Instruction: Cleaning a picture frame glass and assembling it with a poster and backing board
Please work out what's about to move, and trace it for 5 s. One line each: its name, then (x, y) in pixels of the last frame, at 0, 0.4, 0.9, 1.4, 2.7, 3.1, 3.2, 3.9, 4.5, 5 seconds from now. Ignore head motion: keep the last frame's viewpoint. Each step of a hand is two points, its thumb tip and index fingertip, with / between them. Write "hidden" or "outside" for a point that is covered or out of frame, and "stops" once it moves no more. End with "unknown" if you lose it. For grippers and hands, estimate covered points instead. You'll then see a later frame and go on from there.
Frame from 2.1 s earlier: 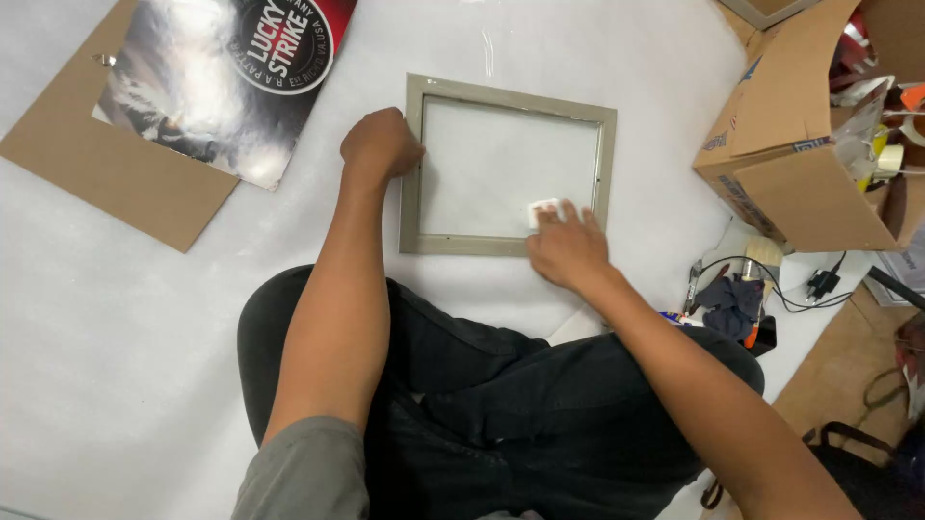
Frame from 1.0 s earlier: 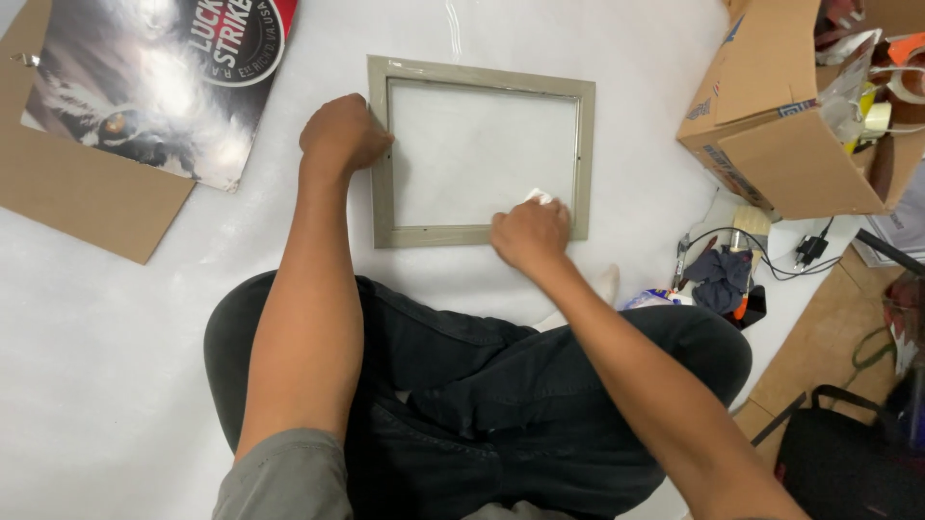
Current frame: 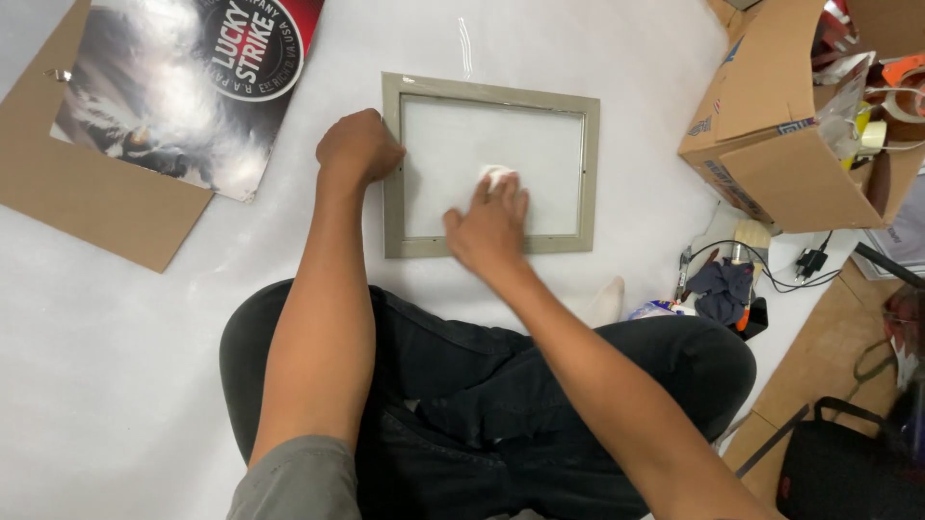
folded white tissue: (496, 176) (499, 155) (469, 126) (540, 124) (577, 214) (432, 181) (424, 147) (435, 187) (454, 114) (472, 221)
right hand: (452, 214)/(489, 182) (481, 194)/(499, 162) (433, 170)/(461, 134) (532, 164)/(538, 129) (575, 241)/(571, 220) (441, 225)/(427, 192) (437, 191)/(422, 159) (448, 238)/(433, 196) (446, 158)/(451, 121) (467, 268)/(471, 229)

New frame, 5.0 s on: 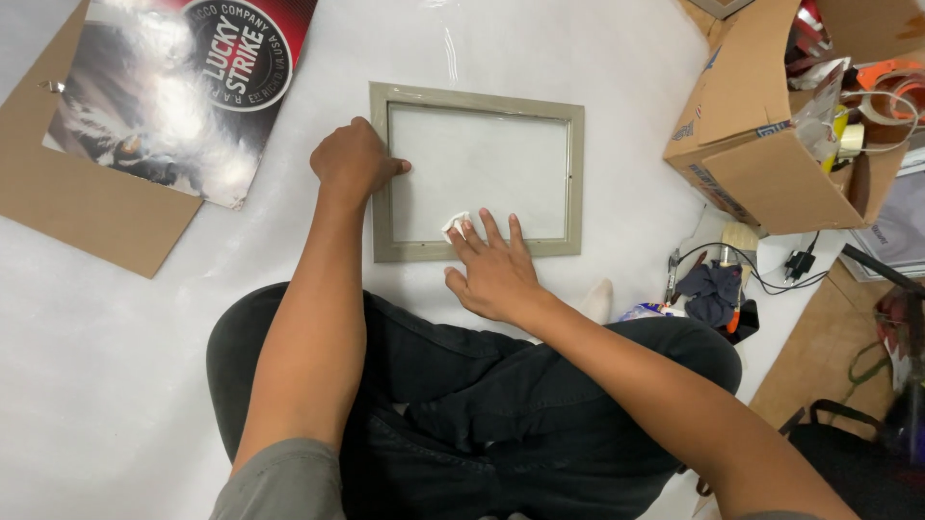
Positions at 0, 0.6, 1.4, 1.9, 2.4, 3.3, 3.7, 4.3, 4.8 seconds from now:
folded white tissue: (457, 225) (469, 142) (494, 118) (509, 216) (520, 118) (562, 121) (550, 219) (410, 213) (517, 210)
right hand: (452, 272)/(456, 234) (453, 189)/(465, 152) (475, 157)/(493, 124) (494, 263)/(508, 224) (505, 148)/(520, 122) (536, 145)/(559, 123) (531, 254)/(550, 224) (390, 268)/(412, 221) (469, 229)/(514, 214)

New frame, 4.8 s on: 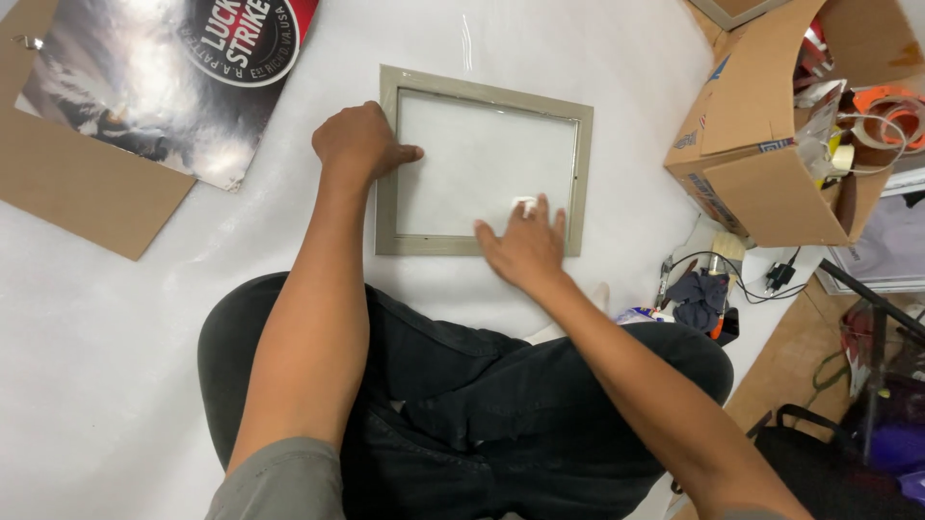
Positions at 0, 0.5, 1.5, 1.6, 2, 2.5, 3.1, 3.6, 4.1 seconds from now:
folded white tissue: (525, 207) (497, 160) (532, 124) (554, 139) (642, 169) (634, 146) (606, 159) (612, 154) (612, 154)
left hand: (414, 156)/(375, 131) (395, 137)/(365, 132) (393, 137)/(366, 132) (395, 134)/(368, 132) (397, 101)/(361, 126) (384, 90)/(374, 105) (372, 64)/(369, 58) (390, 105)/(358, 123) (405, 142)/(357, 140)
right hand: (476, 223)/(520, 209) (476, 202)/(495, 170) (533, 150)/(531, 131) (559, 146)/(554, 149) (666, 150)/(654, 152) (653, 153)/(645, 142) (633, 153)/(622, 150) (602, 155)/(605, 149) (582, 165)/(585, 157)

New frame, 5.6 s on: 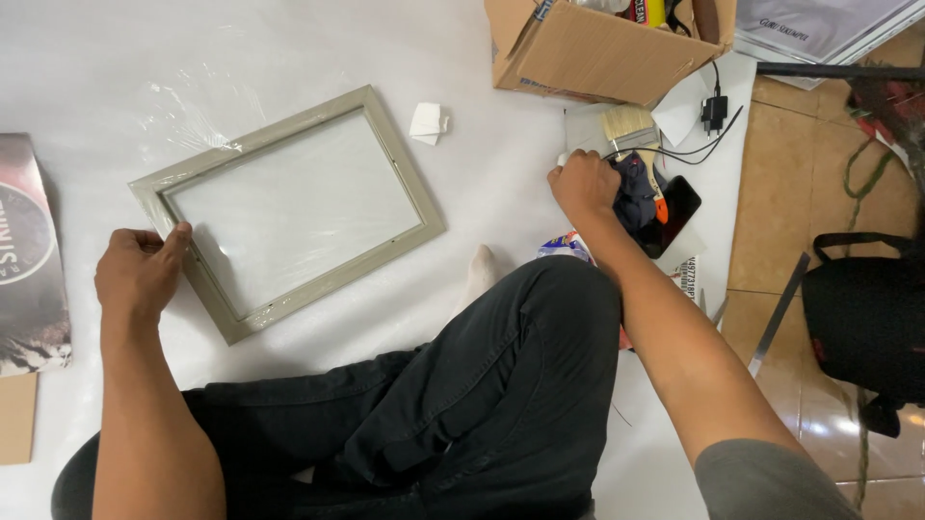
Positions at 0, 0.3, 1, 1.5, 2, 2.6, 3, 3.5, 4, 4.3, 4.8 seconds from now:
folded white tissue: (428, 123) (428, 123) (428, 123) (428, 123) (428, 123) (428, 123) (428, 123) (428, 123) (440, 118) (345, 115) (279, 188)
grey-backed paper sheet: (585, 130) (585, 130) (585, 130) (594, 160) (591, 151) (360, 186) (292, 187) (154, 124) (32, 153) (58, 164) (58, 164)
left hand: (183, 227)/(156, 250) (181, 225)/(153, 249) (183, 224)/(155, 248) (187, 225)/(159, 247) (195, 218)/(169, 240) (284, 217)/(283, 217) (184, 211)/(192, 201) (74, 192)/(70, 182) (14, 204)/outside (161, 177)/(132, 154) (269, 189)/(272, 193)
right hand: (563, 169)/(579, 171) (564, 169)/(575, 174) (590, 163)/(596, 179) (615, 163)/(620, 173) (585, 117)/(595, 138) (277, 260)/(298, 266) (366, 145)/(408, 103) (417, 97)/(418, 87) (447, 129)/(448, 106) (354, 111)/(348, 103) (280, 180)/(288, 185)

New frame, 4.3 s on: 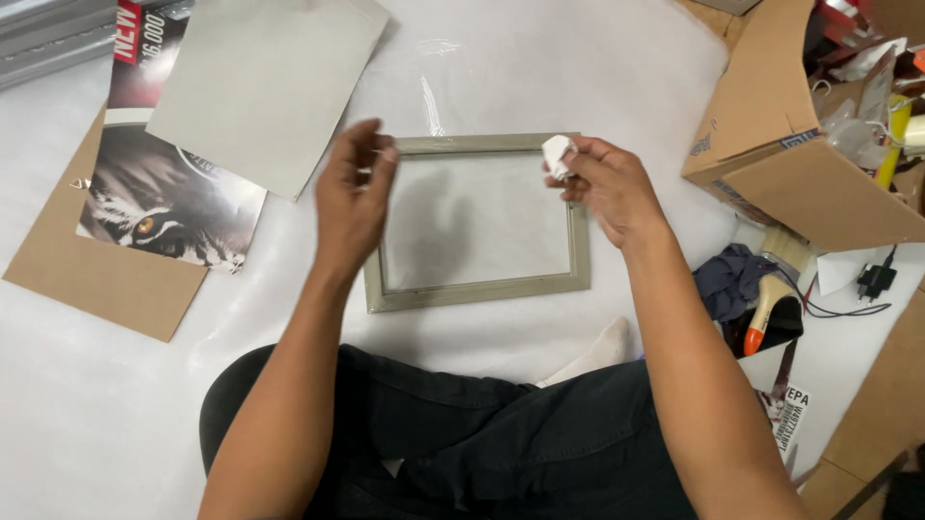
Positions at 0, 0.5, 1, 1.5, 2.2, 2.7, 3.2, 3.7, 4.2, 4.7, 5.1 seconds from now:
folded white tissue: (558, 156) (483, 200) (479, 204) (474, 211) (476, 216) (509, 222) (398, 239) (377, 193) (380, 284) (378, 171) (391, 221)
left hand: (392, 153)/(377, 123) (473, 198)/(468, 200) (474, 225)/(470, 212) (459, 209)/(464, 197) (464, 220)/(458, 197) (360, 168)/(339, 155) (374, 214)/(351, 197) (364, 217)/(350, 192) (369, 215)/(352, 188) (377, 218)/(358, 190) (370, 215)/(355, 190)
right hand: (567, 155)/(560, 144) (493, 196)/(483, 198) (493, 195)/(494, 200) (488, 212)/(486, 198) (509, 219)/(499, 212) (510, 230)/(516, 221) (407, 242)/(406, 244) (388, 197)/(389, 198) (382, 289)/(390, 290) (387, 179)/(392, 179) (403, 224)/(403, 225)

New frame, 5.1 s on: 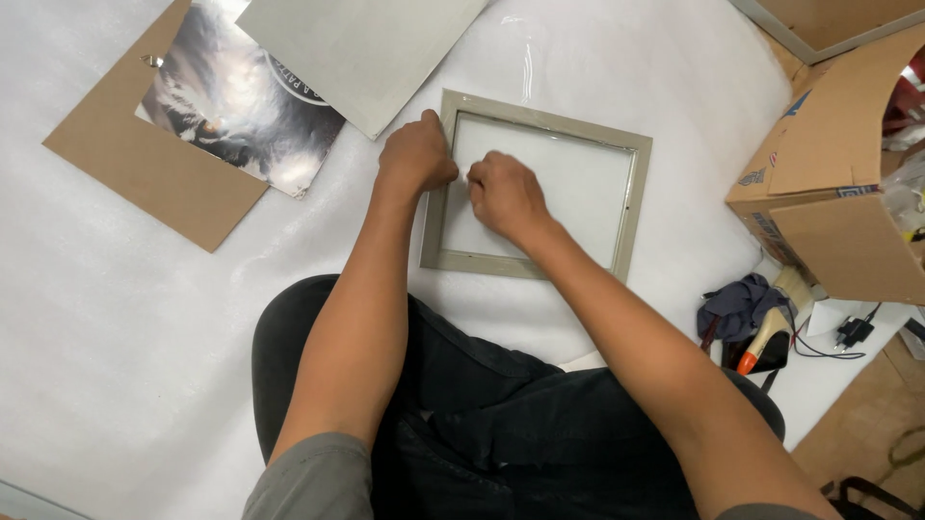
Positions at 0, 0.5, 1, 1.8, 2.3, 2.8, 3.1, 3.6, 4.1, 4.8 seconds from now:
folded white tissue: (465, 179) (467, 191) (482, 122) (545, 151) (581, 168) (541, 176) (517, 181) (523, 188) (609, 203) (528, 225)
left hand: (443, 168)/(430, 140) (448, 168)/(433, 140) (453, 172)/(429, 142) (450, 171)/(422, 139) (442, 167)/(422, 140) (453, 156)/(421, 139) (456, 155)/(422, 137) (453, 155)/(421, 135) (466, 155)/(421, 137) (464, 158)/(422, 137)
right hand: (476, 185)/(474, 186) (472, 196)/(471, 197) (488, 135)/(492, 138) (494, 149)/(496, 155) (585, 178)/(583, 182) (467, 191)/(466, 195) (522, 193)/(520, 192) (517, 202)/(514, 207) (611, 214)/(608, 216) (535, 236)/(536, 232)

